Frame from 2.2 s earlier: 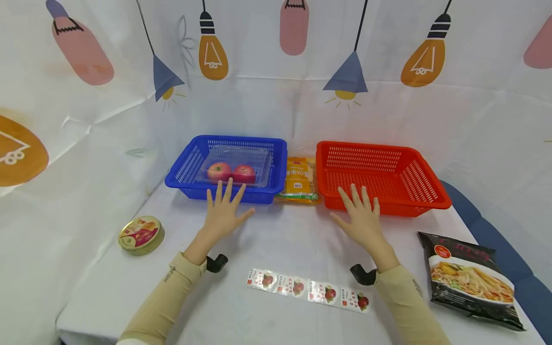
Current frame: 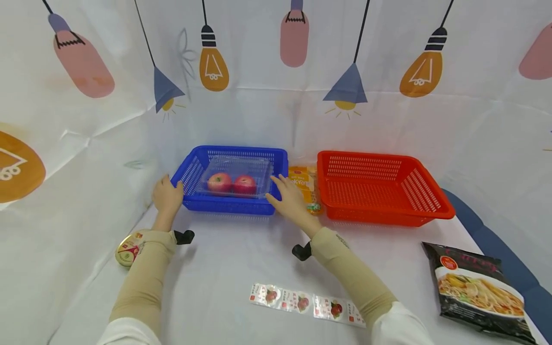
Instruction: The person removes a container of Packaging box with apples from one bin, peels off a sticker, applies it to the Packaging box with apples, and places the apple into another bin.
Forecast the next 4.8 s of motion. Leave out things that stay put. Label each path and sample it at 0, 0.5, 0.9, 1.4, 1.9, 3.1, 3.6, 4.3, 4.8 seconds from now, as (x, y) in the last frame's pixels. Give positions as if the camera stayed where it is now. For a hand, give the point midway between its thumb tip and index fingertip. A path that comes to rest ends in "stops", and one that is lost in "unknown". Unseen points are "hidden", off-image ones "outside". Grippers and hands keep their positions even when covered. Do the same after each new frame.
clear plastic box with two apples: (235, 177) (235, 177) (235, 177) (235, 177) (236, 177) (244, 167) (272, 174) (297, 201) (304, 231)
right hand: (268, 185) (254, 174) (260, 174) unknown

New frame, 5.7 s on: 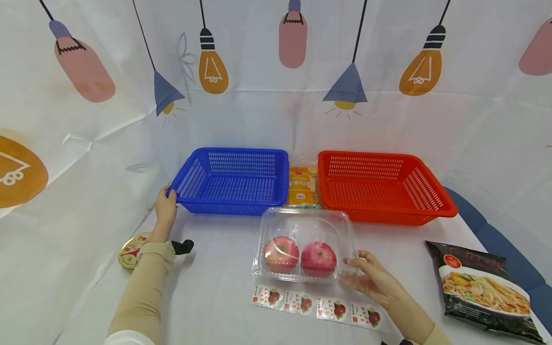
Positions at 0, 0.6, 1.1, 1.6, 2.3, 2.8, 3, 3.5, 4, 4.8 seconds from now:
strip of fruit stickers on backing paper: (317, 307) (317, 307) (317, 307) (317, 307) (317, 307) (321, 308) (322, 301) (322, 298) (319, 324) (313, 335)
white apple label sticker: (268, 296) (268, 296) (268, 296) (268, 296) (268, 296) (273, 301) (272, 302) (268, 309) (274, 327) (274, 318)
left hand: (165, 187) (165, 188) (156, 190) (229, 251) (273, 305) (273, 305) (273, 306) (275, 323) (271, 325) (265, 318)
right hand: (355, 259) (354, 258) (353, 259) (357, 255) (331, 292) (294, 334) (289, 325) (265, 316) (264, 319) (269, 314)

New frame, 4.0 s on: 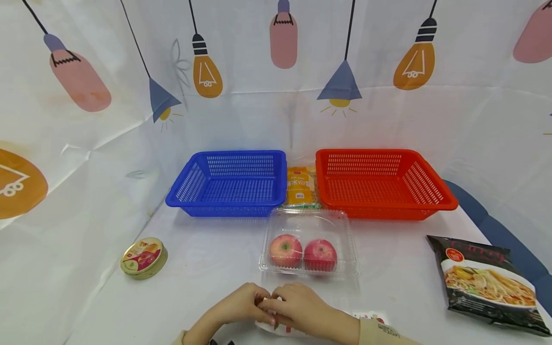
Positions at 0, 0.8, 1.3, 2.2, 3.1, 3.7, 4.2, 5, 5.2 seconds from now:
strip of fruit stickers on backing paper: (319, 323) (314, 334) (311, 334) (310, 329) (317, 330) stops
white apple label sticker: (275, 327) (274, 318) (274, 321) (278, 298) (285, 252) (299, 236) (305, 229) stops
left hand: (272, 325) (265, 319) (267, 320) (257, 308) (273, 256) (296, 227) (307, 224) (303, 229) (302, 229)
right hand: (265, 319) (269, 314) (271, 317) (275, 305) (296, 257) (304, 238) (310, 231) (313, 230) (315, 231)

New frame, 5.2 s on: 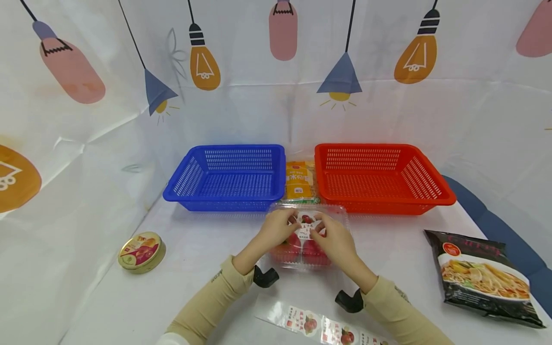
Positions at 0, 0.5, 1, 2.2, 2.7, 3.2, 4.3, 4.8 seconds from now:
clear plastic box with two apples: (307, 236) (307, 236) (307, 236) (304, 239) (307, 246) (322, 236) (359, 190) (368, 176)
white apple label sticker: (306, 225) (306, 225) (306, 229) (306, 228) (307, 236) (319, 226) (358, 181) (366, 166)
left hand: (302, 225) (303, 225) (304, 228) (267, 243) (267, 251) (277, 243) (321, 194) (331, 180)
right hand: (314, 227) (313, 226) (313, 229) (349, 243) (354, 251) (372, 243) (414, 195) (422, 179)

